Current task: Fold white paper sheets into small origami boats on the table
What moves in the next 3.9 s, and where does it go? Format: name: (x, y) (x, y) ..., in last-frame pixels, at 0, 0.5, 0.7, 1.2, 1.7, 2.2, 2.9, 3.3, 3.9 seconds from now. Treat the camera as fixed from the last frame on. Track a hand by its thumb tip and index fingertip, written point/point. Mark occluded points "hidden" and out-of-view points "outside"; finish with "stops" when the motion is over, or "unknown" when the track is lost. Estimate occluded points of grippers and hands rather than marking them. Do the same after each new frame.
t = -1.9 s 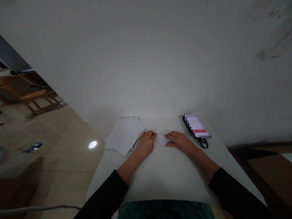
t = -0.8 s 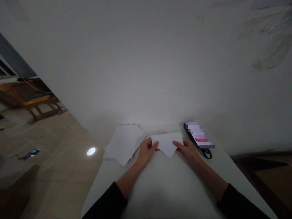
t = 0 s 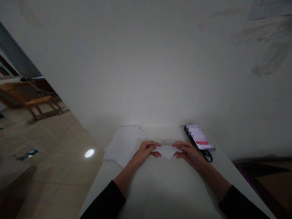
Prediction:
folded white paper sheet: (168, 151) (164, 159) (163, 164) (168, 156) (165, 147) (164, 148) (163, 148) (164, 146) (167, 139)
left hand: (158, 145)/(161, 146) (162, 152)/(162, 151) (165, 156)/(165, 156) (167, 163)/(169, 151) (164, 150)/(160, 142) (164, 151)/(162, 148) (162, 150)/(162, 149) (163, 149)/(162, 149) (159, 143)/(161, 143)
right hand: (176, 147)/(173, 146) (169, 154)/(169, 155) (166, 155)/(164, 154) (174, 146)/(171, 146) (174, 145)/(174, 139) (174, 149)/(172, 146) (171, 150)/(170, 149) (175, 146)/(174, 150) (178, 143)/(179, 142)

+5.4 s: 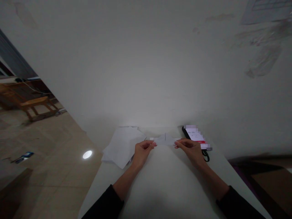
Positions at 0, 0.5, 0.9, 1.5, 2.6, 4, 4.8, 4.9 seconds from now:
folded white paper sheet: (165, 140) (158, 144) (156, 144) (158, 145) (163, 143) (165, 142) (158, 148) (158, 151)
left hand: (155, 143)/(155, 144) (160, 145)/(161, 157) (159, 145)/(164, 154) (160, 147)/(160, 165) (156, 143)/(161, 154) (156, 143)/(156, 142) (153, 141)/(156, 144) (155, 143)/(159, 146)
right hand: (176, 142)/(177, 143) (169, 149)/(170, 146) (172, 143)/(166, 147) (167, 148)/(166, 158) (173, 145)/(170, 147) (174, 144)/(172, 146) (167, 150)/(166, 155) (165, 154)/(164, 157)

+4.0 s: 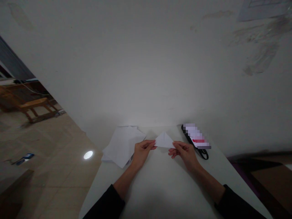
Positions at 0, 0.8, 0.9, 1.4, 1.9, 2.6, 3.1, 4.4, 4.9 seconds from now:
folded white paper sheet: (164, 141) (157, 147) (157, 150) (157, 148) (164, 151) (165, 146) (165, 145) (165, 156) (167, 158)
left hand: (155, 143)/(156, 141) (152, 140)/(155, 143) (154, 142)/(158, 145) (160, 148)/(160, 144) (167, 157)/(166, 143) (161, 147)/(161, 140) (162, 147)/(158, 145) (164, 151)/(165, 147) (167, 154)/(166, 148)
right hand: (173, 143)/(171, 145) (166, 149)/(165, 154) (164, 153)/(164, 156) (163, 155)/(162, 151) (167, 155)/(163, 148) (169, 152)/(166, 142) (172, 145)/(173, 141) (168, 149)/(165, 151) (169, 149)/(167, 148)

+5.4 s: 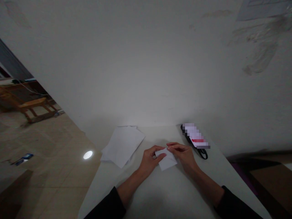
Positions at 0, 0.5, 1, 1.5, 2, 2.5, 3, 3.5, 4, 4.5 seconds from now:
folded white paper sheet: (167, 159) (164, 155) (164, 148) (163, 143) (165, 150) (163, 150) stops
left hand: (166, 154)/(165, 149) (162, 150)/(161, 146) (159, 147)/(155, 152) (162, 148)/(160, 150) (162, 150)/(161, 147) (158, 155)/(160, 152) (161, 157)/(162, 154) (157, 151)/(159, 143) (157, 152)/(161, 150) (158, 150)/(162, 149)
right hand: (168, 149)/(169, 148) (167, 149)/(165, 147) (167, 148)/(168, 155) (170, 146)/(170, 154) (170, 147)/(171, 146) (167, 156)/(166, 148) (167, 154)/(166, 150) (166, 147)/(168, 151) (165, 145)/(169, 149) (166, 145)/(169, 149)

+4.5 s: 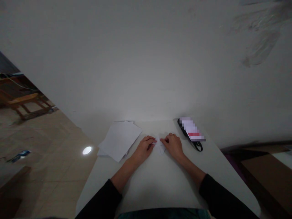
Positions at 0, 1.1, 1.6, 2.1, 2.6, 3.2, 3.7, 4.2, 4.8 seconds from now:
folded white paper sheet: (159, 146) (163, 146) (161, 146) (159, 147) (157, 151) (158, 148) (153, 150) (159, 140) (158, 141)
left hand: (154, 144)/(158, 143) (156, 146)/(161, 142) (162, 154)/(164, 147) (153, 151)/(155, 150) (151, 157)/(159, 141) (157, 149)/(159, 147) (154, 142)/(152, 142) (157, 151)/(160, 144) (158, 144)/(157, 143)
right hand: (162, 139)/(165, 143) (170, 148)/(168, 142) (168, 149)/(160, 144) (161, 156)/(159, 143) (159, 168)/(155, 149) (162, 149)/(159, 148) (164, 151)/(158, 147) (165, 145)/(163, 144) (163, 144)/(165, 146)

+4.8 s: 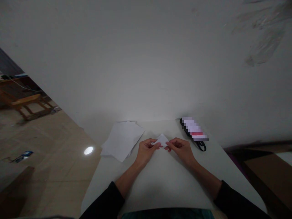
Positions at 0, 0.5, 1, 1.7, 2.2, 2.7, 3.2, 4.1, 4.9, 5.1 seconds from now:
folded white paper sheet: (162, 141) (163, 138) (161, 144) (160, 144) (162, 145) (163, 146) (163, 148) (159, 134) (163, 136) (162, 137)
left hand: (161, 144)/(160, 143) (158, 142)/(156, 142) (163, 147)/(159, 137) (163, 147)/(160, 139) (165, 149)/(162, 139) (166, 152)/(163, 139) (163, 146)/(164, 144) (155, 132)/(154, 131) (158, 135)/(158, 136) (162, 139)/(160, 132)
right hand: (167, 143)/(168, 146) (169, 141)/(170, 143) (167, 145)/(171, 148) (166, 146)/(168, 144) (165, 147)/(166, 143) (167, 144)/(167, 143) (166, 147)/(165, 148) (161, 135)/(160, 132) (163, 134)/(163, 135) (164, 134)/(163, 136)

